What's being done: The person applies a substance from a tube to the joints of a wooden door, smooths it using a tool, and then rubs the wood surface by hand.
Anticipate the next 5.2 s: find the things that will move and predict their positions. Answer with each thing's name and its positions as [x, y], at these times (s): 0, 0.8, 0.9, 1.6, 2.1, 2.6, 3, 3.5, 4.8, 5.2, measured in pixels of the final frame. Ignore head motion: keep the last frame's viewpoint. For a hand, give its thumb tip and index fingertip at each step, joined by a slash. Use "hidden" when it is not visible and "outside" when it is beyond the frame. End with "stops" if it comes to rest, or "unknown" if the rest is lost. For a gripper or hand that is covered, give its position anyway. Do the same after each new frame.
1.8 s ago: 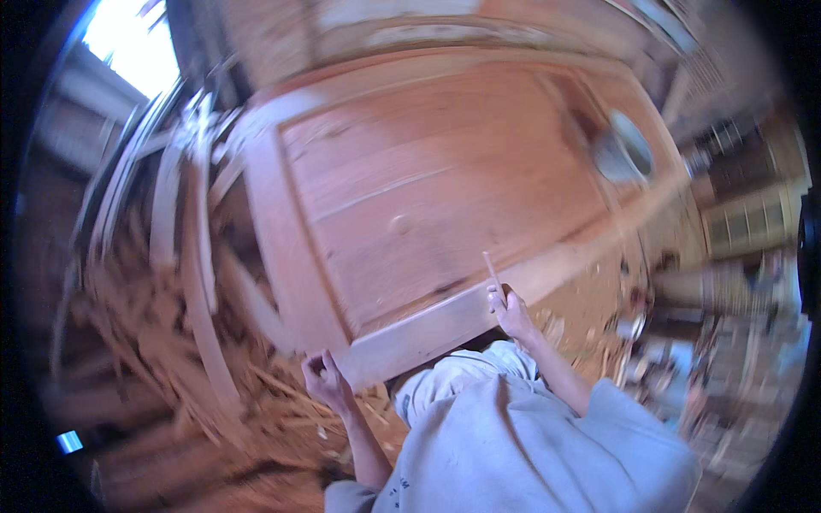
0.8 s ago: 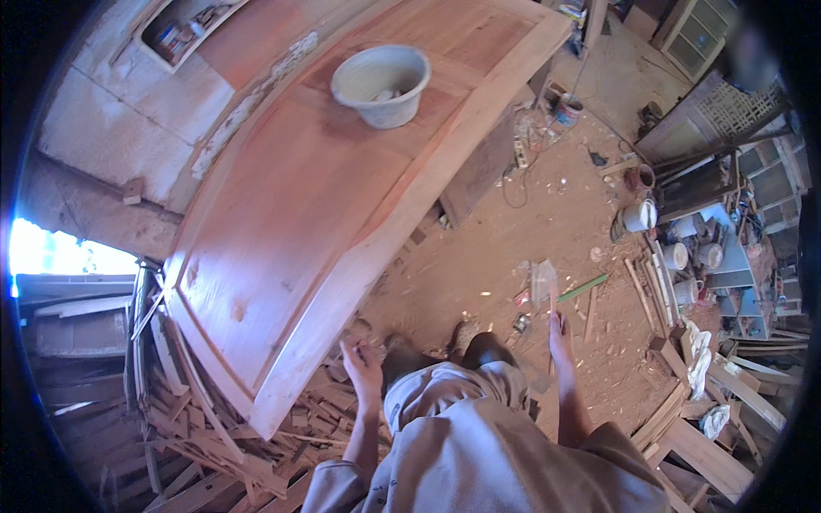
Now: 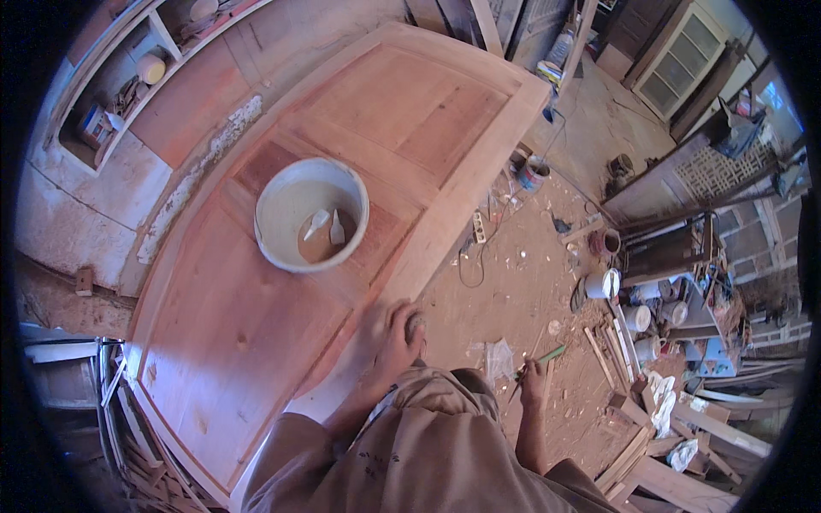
thin flat wooden strip: [523, 377] [487, 166] [466, 149] [436, 116] [369, 137] [374, 104] [386, 89] [387, 94] [398, 95] [398, 95]
left hand: [417, 329]/[409, 308] [415, 245]/[396, 233] [421, 237]/[400, 227] [429, 231]/[398, 230] stops
right hand: [527, 358]/[521, 361] [502, 166]/[495, 161] [486, 145]/[480, 140] [437, 130]/[432, 113] [379, 151]/[369, 145] [381, 113]/[373, 106] [382, 97]/[378, 90] [385, 106]/[379, 99] [355, 139]/[352, 119] [359, 144]/[355, 119]

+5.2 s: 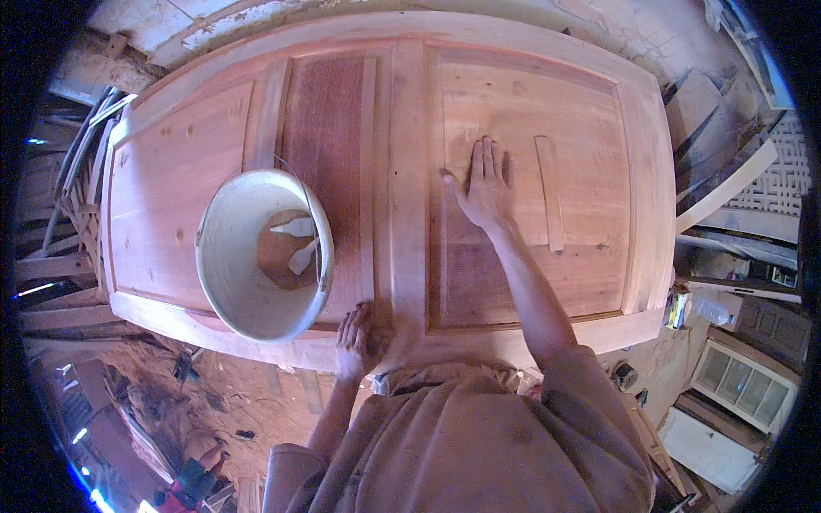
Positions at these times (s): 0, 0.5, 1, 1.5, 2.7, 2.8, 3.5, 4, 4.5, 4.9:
right hand: [446, 183]/[481, 146] [459, 171]/[497, 142] [427, 183]/[465, 143] [441, 185]/[477, 148] [445, 183]/[484, 151] [443, 188]/[482, 155] [444, 160]/[482, 124] [434, 202]/[472, 160] [447, 183]/[482, 146] [432, 197]/[466, 154]

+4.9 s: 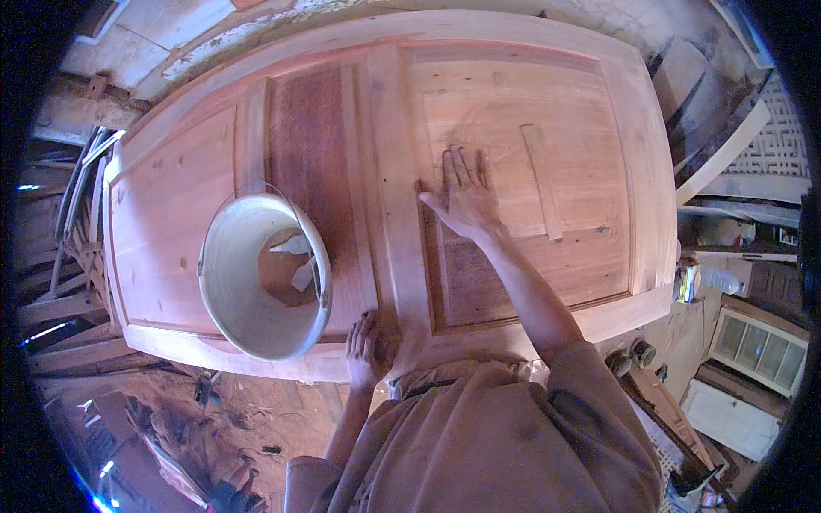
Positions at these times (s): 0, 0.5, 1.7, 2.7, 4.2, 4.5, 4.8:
right hand: [423, 200]/[452, 153] [432, 200]/[465, 156] [468, 172]/[504, 136] [463, 182]/[503, 144] [444, 232]/[478, 185] [441, 169]/[477, 132] [499, 157]/[525, 131]

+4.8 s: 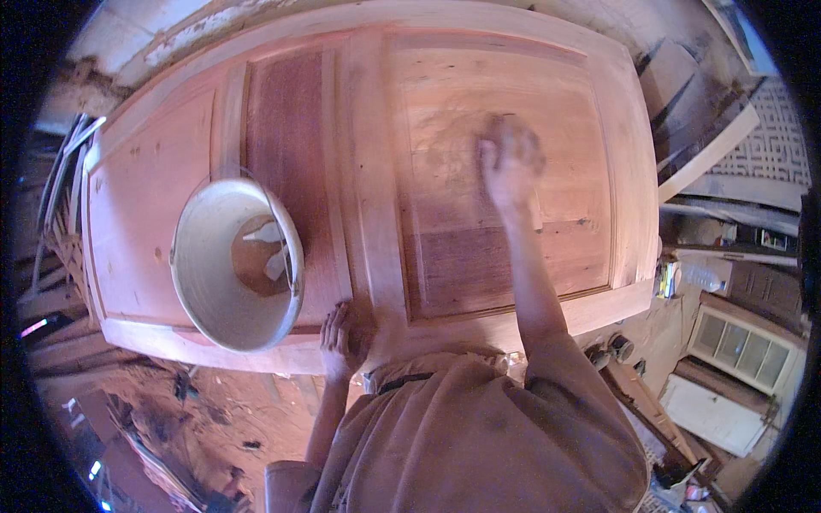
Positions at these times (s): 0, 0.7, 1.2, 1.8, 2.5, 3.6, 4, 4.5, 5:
thin flat wooden strip: [530, 180] [428, 177] [438, 157] [443, 149] [434, 170] [576, 293] [607, 260] [615, 239] [596, 227]
left hand: [366, 331]/[351, 312] [367, 331]/[350, 313] [367, 331]/[351, 313] [369, 332]/[351, 313] [369, 332]/[351, 314] [363, 322]/[350, 303] [360, 320]/[344, 302] [405, 299]/[377, 284] [401, 302]/[378, 284]
right hand: [480, 145]/[508, 121] [438, 204]/[434, 177] [453, 182]/[454, 153] [449, 174]/[450, 148] [443, 194]/[442, 170] [556, 295]/[568, 282] [589, 253]/[600, 242] [585, 235]/[597, 221] [558, 240]/[568, 220]

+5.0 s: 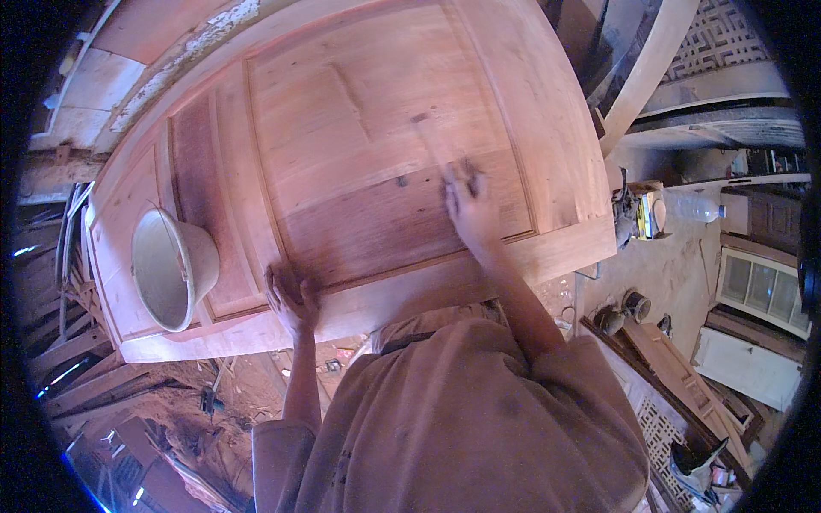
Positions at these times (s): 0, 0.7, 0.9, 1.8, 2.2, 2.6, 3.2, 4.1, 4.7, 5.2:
thin flat wooden strip: [443, 159] [495, 148] [470, 161] [494, 146] [446, 159] [444, 162] [404, 60] [368, 59] [332, 74] [401, 40]
right hand: [454, 190]/[456, 165] [494, 169]/[497, 145] [469, 186]/[471, 164] [493, 166]/[497, 146] [448, 189]/[449, 168] [446, 194]/[444, 173] [408, 76]/[410, 60] [368, 76]/[363, 58] [337, 88]/[334, 75] [397, 51]/[401, 38]

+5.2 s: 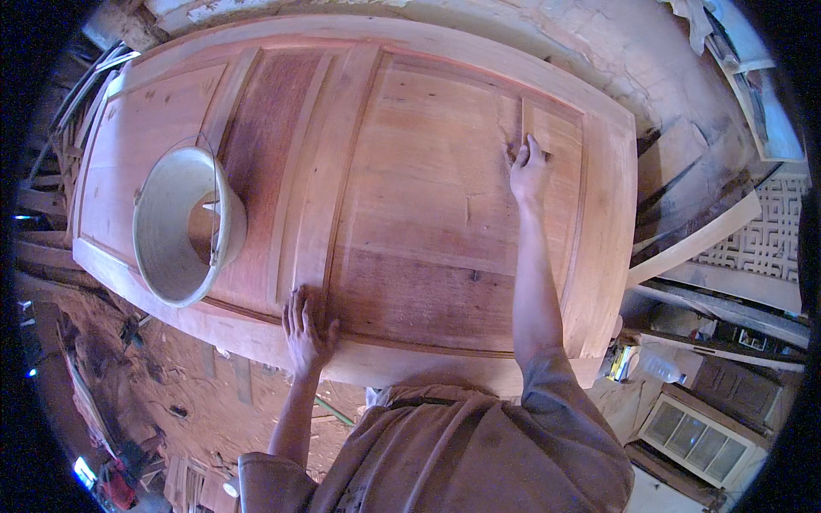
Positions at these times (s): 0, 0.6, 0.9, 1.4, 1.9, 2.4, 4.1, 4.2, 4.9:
thin flat wooden strip: [529, 136] [453, 119] [508, 134] [456, 119] [437, 106] [407, 115] [446, 114] [439, 112] [468, 113]
right hand: [521, 145]/[528, 133] [442, 135]/[444, 117] [495, 149]/[506, 142] [446, 136]/[458, 120] [431, 123]/[436, 106] [393, 133]/[399, 116] [447, 127]/[454, 112] [443, 126]/[449, 112] [459, 118]/[470, 116]

